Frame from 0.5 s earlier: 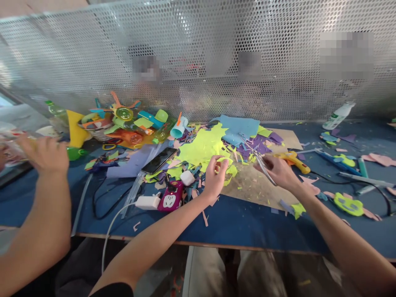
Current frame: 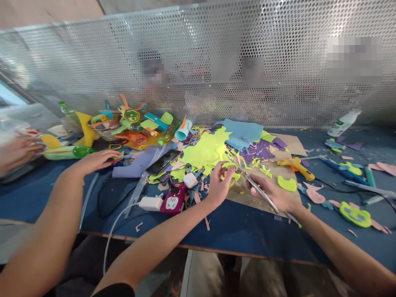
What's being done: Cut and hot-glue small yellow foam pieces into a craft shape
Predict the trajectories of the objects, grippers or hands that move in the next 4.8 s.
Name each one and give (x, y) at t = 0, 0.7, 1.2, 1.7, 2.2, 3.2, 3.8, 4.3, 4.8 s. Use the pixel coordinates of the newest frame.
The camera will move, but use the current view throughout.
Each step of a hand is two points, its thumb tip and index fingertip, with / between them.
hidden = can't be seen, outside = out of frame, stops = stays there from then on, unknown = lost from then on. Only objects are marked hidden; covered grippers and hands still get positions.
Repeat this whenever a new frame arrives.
metal scissors: (251, 181) (250, 180) (250, 180) (251, 179) (259, 175) (274, 165) (278, 161) (277, 162) (269, 165)
small yellow foam piece: (230, 166) (231, 168) (231, 168) (231, 171) (231, 173) (245, 178) (255, 173) (253, 175) (247, 174)
left hand: (235, 168)/(233, 168) (237, 169)/(237, 170) (237, 169)/(238, 170) (232, 168)/(232, 178) (237, 173)/(232, 185) (252, 184)/(242, 192) (252, 184)/(248, 188) (252, 185)/(250, 180) (249, 181)/(247, 179)
right hand: (249, 191)/(251, 191) (252, 193)/(242, 184) (252, 192)/(249, 196) (256, 192)/(251, 191) unknown

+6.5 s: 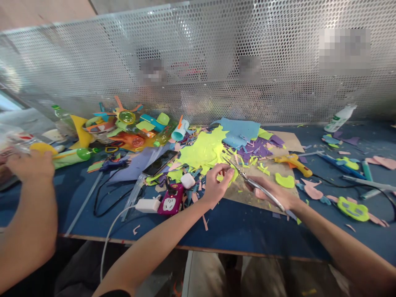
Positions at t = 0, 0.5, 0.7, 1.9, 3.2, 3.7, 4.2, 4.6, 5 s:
metal scissors: (251, 181) (251, 182) (251, 182) (260, 168) (256, 173) (251, 182) stops
small yellow foam piece: (233, 173) (234, 174) (234, 174) (241, 176) (230, 169) (227, 169) stops
left hand: (233, 170)/(233, 176) (234, 171)/(233, 177) (234, 171)/(233, 177) (246, 179)/(243, 182) (233, 169)/(231, 181) (232, 170)/(229, 180) (233, 171)/(228, 182) (233, 171)/(229, 181) (230, 169)/(224, 180)
right hand: (256, 195)/(255, 194) (259, 194)/(254, 194) (258, 194)/(255, 194) (250, 178)/(256, 174) (252, 183)/(253, 183) (251, 195)/(250, 192) (250, 194)/(249, 194) (245, 194)/(253, 195) (248, 190)/(251, 190)

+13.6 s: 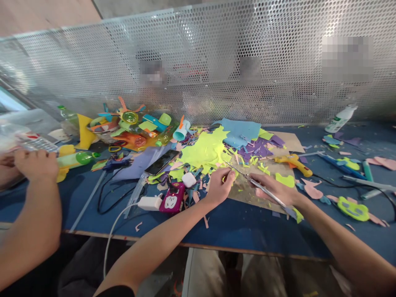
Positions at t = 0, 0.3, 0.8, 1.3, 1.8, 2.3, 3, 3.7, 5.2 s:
metal scissors: (255, 182) (255, 183) (254, 182) (257, 170) (257, 169) (264, 159) (268, 159) (259, 175) (259, 174)
small yellow foam piece: (232, 173) (232, 175) (232, 175) (232, 167) (232, 166) (242, 173) (244, 171) (233, 166) (251, 190)
left hand: (235, 172)/(227, 183) (236, 172)/(227, 184) (237, 174)/(229, 185) (234, 168)/(234, 174) (236, 168)/(236, 169) (246, 176)/(245, 181) (244, 175)/(243, 171) (235, 167)/(235, 167) (247, 189)/(248, 187)
right hand: (256, 193)/(256, 190) (255, 194)/(257, 191) (255, 193)/(255, 193) (256, 180)/(255, 182) (249, 178)/(256, 180) (252, 173)/(256, 168) (254, 170)/(258, 167) (250, 178)/(253, 179) unknown

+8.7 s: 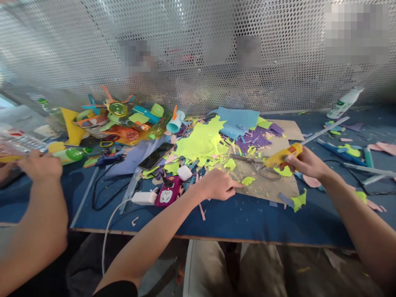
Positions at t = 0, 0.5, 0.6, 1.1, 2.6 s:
second small yellow foam piece: (230, 164) (230, 164) (230, 164) (231, 164) (246, 168)
left hand: (233, 187)/(243, 187) (222, 164)/(223, 159) (217, 163)/(222, 156) (235, 172)/(231, 155) (240, 168)/(241, 158)
right hand: (286, 153)/(285, 165) (294, 141)/(298, 152) (296, 140)/(296, 150) (268, 154)/(268, 155) (254, 168)/(257, 172)

